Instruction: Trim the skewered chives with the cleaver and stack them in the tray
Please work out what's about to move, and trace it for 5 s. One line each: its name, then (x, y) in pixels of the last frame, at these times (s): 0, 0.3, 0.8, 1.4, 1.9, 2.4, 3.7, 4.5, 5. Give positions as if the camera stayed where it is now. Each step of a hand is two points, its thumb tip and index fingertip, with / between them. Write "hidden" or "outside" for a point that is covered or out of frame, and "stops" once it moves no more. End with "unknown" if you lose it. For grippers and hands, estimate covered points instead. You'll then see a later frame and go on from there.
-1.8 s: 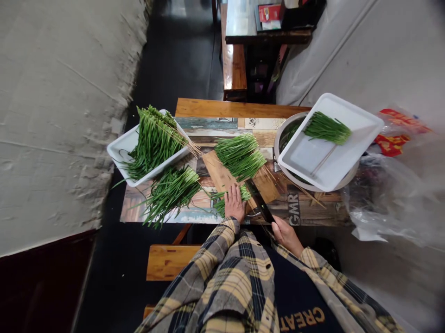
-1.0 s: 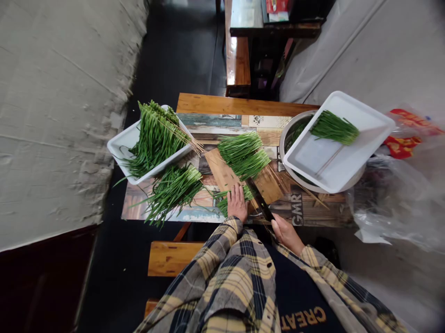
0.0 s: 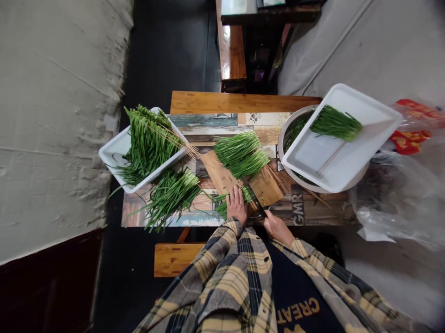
cleaver with wooden handle: (256, 200) (259, 206) (266, 208) (262, 198) (262, 198) (273, 201) stops
skewer of green chives: (233, 200) (234, 200) (232, 204) (236, 203) (248, 207) (305, 164) (339, 116) stops
left hand: (247, 204)/(240, 189) (247, 203)/(240, 189) (245, 210)/(236, 194) (236, 198)/(234, 196) (252, 201)/(249, 195) (303, 166)/(296, 148) (266, 174)/(252, 164) (316, 140)/(309, 122) (316, 124)/(310, 122)
right hand: (267, 219)/(261, 213) (276, 229)/(269, 220) (286, 234)/(277, 224) (280, 223)/(280, 208) (269, 220)/(266, 208) (338, 180)/(322, 182) (359, 124)/(361, 121) (326, 123)/(317, 117) (323, 119)/(317, 117)

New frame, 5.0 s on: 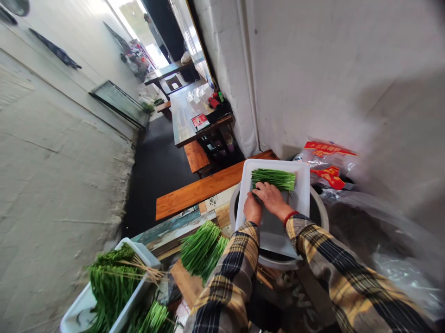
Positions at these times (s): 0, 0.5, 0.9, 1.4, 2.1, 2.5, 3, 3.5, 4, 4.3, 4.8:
cleaver with wooden handle: (268, 315) (268, 315) (268, 315) (268, 315) (260, 315) outside outside outside (248, 317) (236, 312) (230, 310)
skewer of green chives: (218, 264) (218, 264) (218, 264) (218, 264) (224, 256) (230, 268) (228, 287) (222, 319) (217, 305) stops
left hand: (258, 197)/(255, 195) (256, 196)/(257, 197) (237, 222)/(237, 229) (207, 327)/(209, 315) (224, 258)/(219, 251) (223, 260)/(223, 260) (224, 284)/(225, 282) (224, 308)/(225, 304) (230, 314)/(218, 288) (234, 316)/(223, 289) (233, 316)/(222, 290)
right hand: (259, 194)/(254, 193) (254, 194)/(255, 197) (257, 190)/(250, 187) (279, 308)/(271, 297) outside outside outside outside outside outside/(255, 326) outside/(250, 323)

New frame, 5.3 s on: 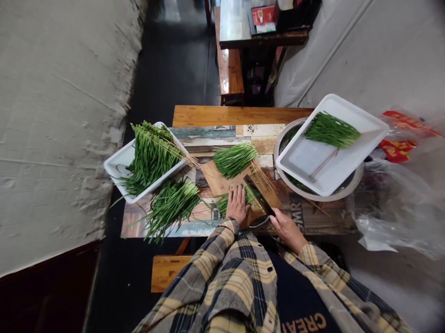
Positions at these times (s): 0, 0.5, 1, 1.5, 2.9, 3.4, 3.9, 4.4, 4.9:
cleaver with wooden handle: (261, 198) (257, 195) (270, 194) (272, 204) (267, 198) stops
skewer of green chives: (235, 198) (234, 197) (238, 199) (242, 207) (282, 189) (348, 145) (340, 121) (340, 126) (339, 130)
right hand: (271, 218)/(267, 211) (267, 215)/(263, 208) (277, 213)/(274, 201) (287, 228)/(287, 215) (314, 206)/(307, 193) (366, 167)/(351, 159) (353, 140)/(343, 136) (346, 144)/(348, 137) (345, 152)/(343, 145)

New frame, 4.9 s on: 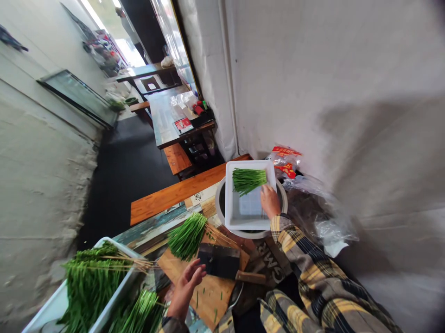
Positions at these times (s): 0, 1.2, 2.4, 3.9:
left hand: (202, 267)/(201, 260) (197, 279)/(198, 273) (187, 312)/(190, 304) (195, 228)/(194, 227)
right hand: (261, 193)/(259, 188) (252, 188)/(247, 176) (253, 193)/(250, 192) (244, 278)/(239, 271)

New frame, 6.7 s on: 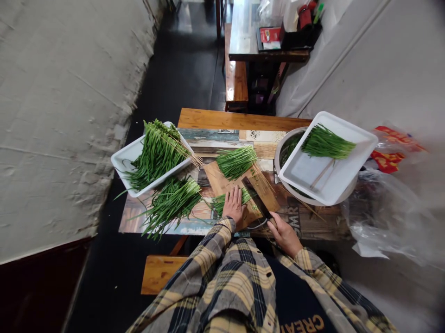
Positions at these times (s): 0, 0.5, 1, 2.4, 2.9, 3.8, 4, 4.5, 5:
cleaver with wooden handle: (259, 201) (259, 200) (259, 200) (257, 200) (254, 200) (263, 196) (257, 195) (248, 198) (251, 196)
skewer of green chives: (231, 200) (231, 200) (231, 199) (231, 199) (231, 200) (238, 200) (233, 210) (229, 213) (270, 183)
right hand: (271, 224)/(268, 213) (270, 222)/(267, 212) (269, 220)/(266, 211) (267, 220)/(265, 213) (262, 217)/(262, 212) (279, 223)/(277, 214) (273, 220)/(272, 209) (267, 216)/(263, 210) (280, 195)/(272, 190)

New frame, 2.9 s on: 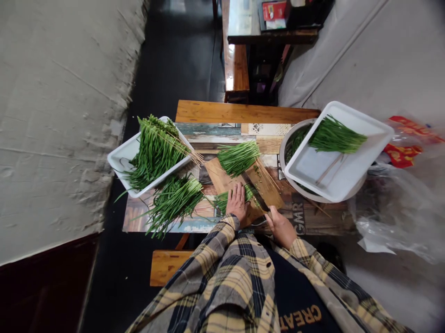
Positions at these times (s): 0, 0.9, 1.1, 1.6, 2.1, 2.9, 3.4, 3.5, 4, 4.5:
cleaver with wooden handle: (258, 197) (267, 193) (261, 192) (251, 195) stops
skewer of green chives: (234, 198) (241, 198) (236, 208) (233, 213) (276, 182) (354, 129) (355, 130) (355, 130) (355, 130) (347, 128)
left hand: (249, 202)/(245, 187) (245, 196)/(241, 192) (239, 204)/(237, 201) (239, 210)/(239, 208) (283, 181)/(279, 177) (291, 160)/(276, 149) (275, 173)/(263, 163) (275, 174)/(262, 164) (273, 181)/(262, 172) (268, 186)/(258, 179)
right hand: (267, 215)/(266, 210) (285, 222)/(283, 212) (279, 219)/(277, 207) (272, 215)/(267, 208) (287, 194)/(278, 189) (372, 134)/(360, 140) unknown

